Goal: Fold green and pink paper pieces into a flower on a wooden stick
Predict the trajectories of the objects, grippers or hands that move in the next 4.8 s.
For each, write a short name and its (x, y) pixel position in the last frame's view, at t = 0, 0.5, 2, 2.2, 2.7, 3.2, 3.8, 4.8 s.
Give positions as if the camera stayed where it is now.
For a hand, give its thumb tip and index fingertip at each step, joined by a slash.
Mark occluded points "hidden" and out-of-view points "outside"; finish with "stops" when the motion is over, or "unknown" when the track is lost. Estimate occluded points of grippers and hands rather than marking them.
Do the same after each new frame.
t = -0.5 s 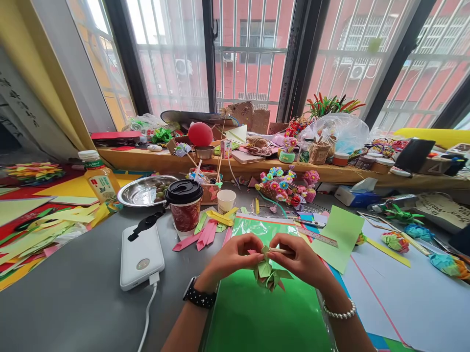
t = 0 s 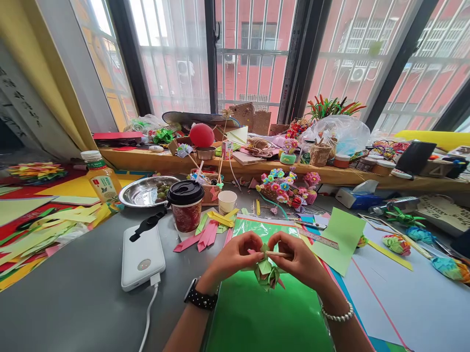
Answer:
green and pink paper flower: (267, 271) (267, 268) (264, 259) (265, 260) (263, 263) (264, 267) stops
left hand: (267, 256)/(262, 251) (267, 254)/(262, 251) (262, 244)/(259, 249) (265, 249)/(261, 246) (264, 247)/(258, 246) (264, 253)/(261, 250) (266, 260)/(260, 255) (259, 255)/(261, 248)

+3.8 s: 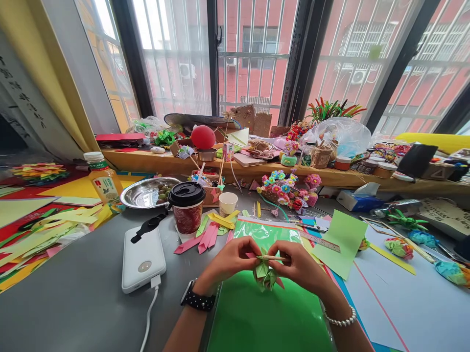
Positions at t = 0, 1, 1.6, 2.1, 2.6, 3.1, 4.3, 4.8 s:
green and pink paper flower: (265, 274) (265, 271) (265, 268) (265, 266) (268, 265) (266, 266) (265, 265) (262, 262)
wooden stick: (279, 259) (280, 257) (279, 256) (279, 252) (281, 250) (286, 253) (286, 254) (282, 264)
left hand: (267, 263)/(261, 258) (260, 258)/(262, 250) (264, 254)/(262, 250) (261, 253)/(261, 252) (263, 244)/(264, 249) (263, 250)/(263, 248) (264, 246)/(258, 246) (262, 242)/(256, 242)
right hand: (270, 262)/(271, 264) (268, 257)/(271, 262) (267, 254)/(269, 260) (270, 253)/(269, 257) (270, 250)/(269, 253) (270, 251)/(269, 255) (271, 251)/(265, 247) (270, 252)/(260, 250)

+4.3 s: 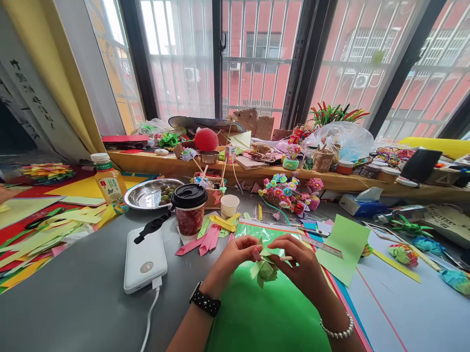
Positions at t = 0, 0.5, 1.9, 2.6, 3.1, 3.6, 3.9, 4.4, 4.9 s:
green and pink paper flower: (266, 268) (263, 265) (263, 265) (263, 262) (264, 263) (263, 257) (266, 252) (266, 239) (272, 242)
wooden stick: (288, 258) (283, 268) (280, 265) (282, 265) (284, 264) (282, 264) (285, 259) (294, 251) (294, 247)
left hand: (265, 249)/(260, 249) (264, 245)/(258, 245) (264, 249)/(260, 251) (263, 247)/(258, 250) (266, 250)/(259, 251) (263, 243)/(257, 244) (265, 245)/(260, 241) (259, 240)/(258, 238) (262, 248)/(268, 246)
right hand: (272, 254)/(266, 250) (271, 255)/(262, 253) (268, 256)/(258, 252) (269, 254)/(260, 250) (268, 253)/(261, 251) (270, 253)/(262, 250) (274, 248)/(266, 244) (283, 241)/(277, 237) (278, 241)/(276, 244)

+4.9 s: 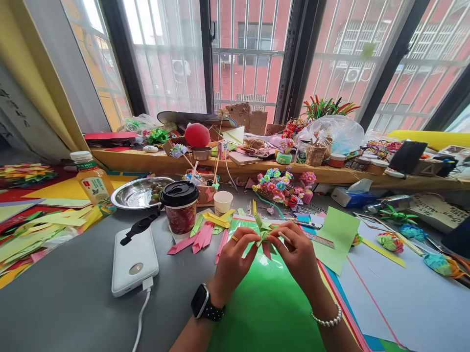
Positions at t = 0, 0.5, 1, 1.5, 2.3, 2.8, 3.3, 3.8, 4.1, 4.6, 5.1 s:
green and pink paper flower: (264, 238) (266, 233) (262, 236) (260, 239) (257, 236) (257, 233) (258, 234) (246, 223) (249, 225) (257, 232) (257, 234)
wooden stick: (286, 242) (289, 238) (284, 249) (281, 249) (280, 242) (279, 241) (278, 253) (284, 226) (286, 227) (291, 246) (293, 244)
left hand: (254, 244)/(261, 242) (256, 249)/(264, 245) (268, 259)/(258, 218) (266, 252)/(261, 228) (261, 243)/(254, 225) (260, 241)/(254, 224) (263, 244)/(256, 225) (249, 232)/(242, 214) (251, 234)/(244, 216) (260, 240)/(253, 220) (261, 244)/(253, 217)
right hand: (270, 237)/(269, 239) (274, 235)/(273, 238) (270, 242)/(265, 243) (267, 243)/(265, 245) (271, 240)/(264, 240) (268, 240)/(264, 239) (268, 242)/(264, 238) (286, 234)/(278, 218) (285, 234)/(274, 223) (269, 240)/(266, 236) (269, 238)/(266, 239)

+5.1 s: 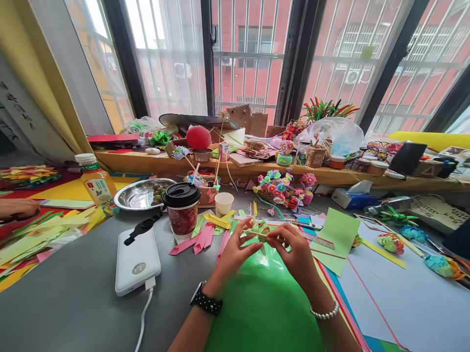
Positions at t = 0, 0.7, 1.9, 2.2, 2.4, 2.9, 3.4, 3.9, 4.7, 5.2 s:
green and pink paper flower: (258, 235) (258, 238) (261, 246) (255, 238) (250, 242) (251, 237) (252, 235) (252, 235) (251, 234) (259, 231)
wooden stick: (294, 244) (301, 245) (298, 255) (289, 248) (284, 248) (284, 248) (285, 246) (286, 246) (287, 248) (297, 244)
left hand: (262, 244)/(254, 218) (257, 242)/(260, 242) (259, 244)/(261, 237) (231, 219)/(247, 222) (239, 222)/(253, 230) (247, 230)/(253, 226) (246, 229)/(254, 226) (245, 228)/(255, 225) (244, 228)/(251, 225) (246, 231)/(242, 220)
right hand: (270, 238)/(267, 239) (263, 242)/(260, 245) (264, 241)/(264, 248) (264, 242)/(262, 247) (259, 249)/(257, 251) (259, 245)/(257, 246) (258, 244)/(256, 245) (258, 243)/(257, 245) (260, 243)/(254, 241) (264, 239)/(262, 240)

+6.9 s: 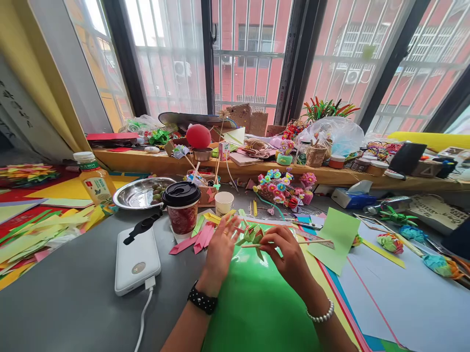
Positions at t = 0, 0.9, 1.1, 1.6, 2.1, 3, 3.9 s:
left hand: (225, 220)/(232, 215) (246, 228)/(256, 226) (246, 228)/(256, 227) (247, 228)/(254, 229) (249, 228)/(256, 228) (242, 226)/(251, 219) (242, 228)/(254, 223)
right hand: (263, 243)/(261, 245) (262, 245)/(258, 248) (261, 245)/(258, 246) (260, 244)/(257, 245) (261, 244)/(257, 247) (262, 246)/(261, 242) (270, 241)/(270, 233)

